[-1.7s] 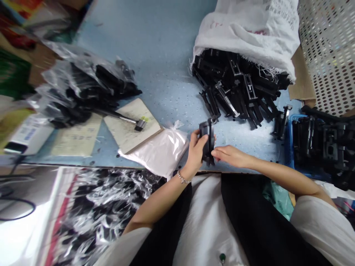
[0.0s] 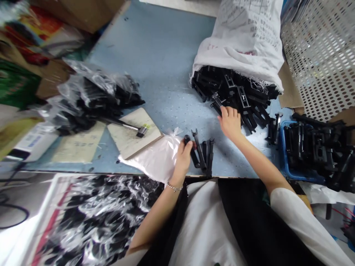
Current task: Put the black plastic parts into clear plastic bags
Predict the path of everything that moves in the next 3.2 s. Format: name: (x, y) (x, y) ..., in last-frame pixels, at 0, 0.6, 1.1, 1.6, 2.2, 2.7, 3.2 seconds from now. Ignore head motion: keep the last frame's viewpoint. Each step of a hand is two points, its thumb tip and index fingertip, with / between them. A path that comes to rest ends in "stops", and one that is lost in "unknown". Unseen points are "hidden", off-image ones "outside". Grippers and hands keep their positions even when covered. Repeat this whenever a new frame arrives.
glossy black plastic bracket: (220, 108) (208, 139) (212, 148) (194, 133) (222, 122) (214, 139) (196, 136)
right hand: (217, 119)/(218, 114) (217, 138)/(212, 141) (220, 130)/(222, 131) (212, 144)/(212, 151) (229, 132)/(228, 126) (224, 127)/(221, 137) (214, 154)/(215, 156)

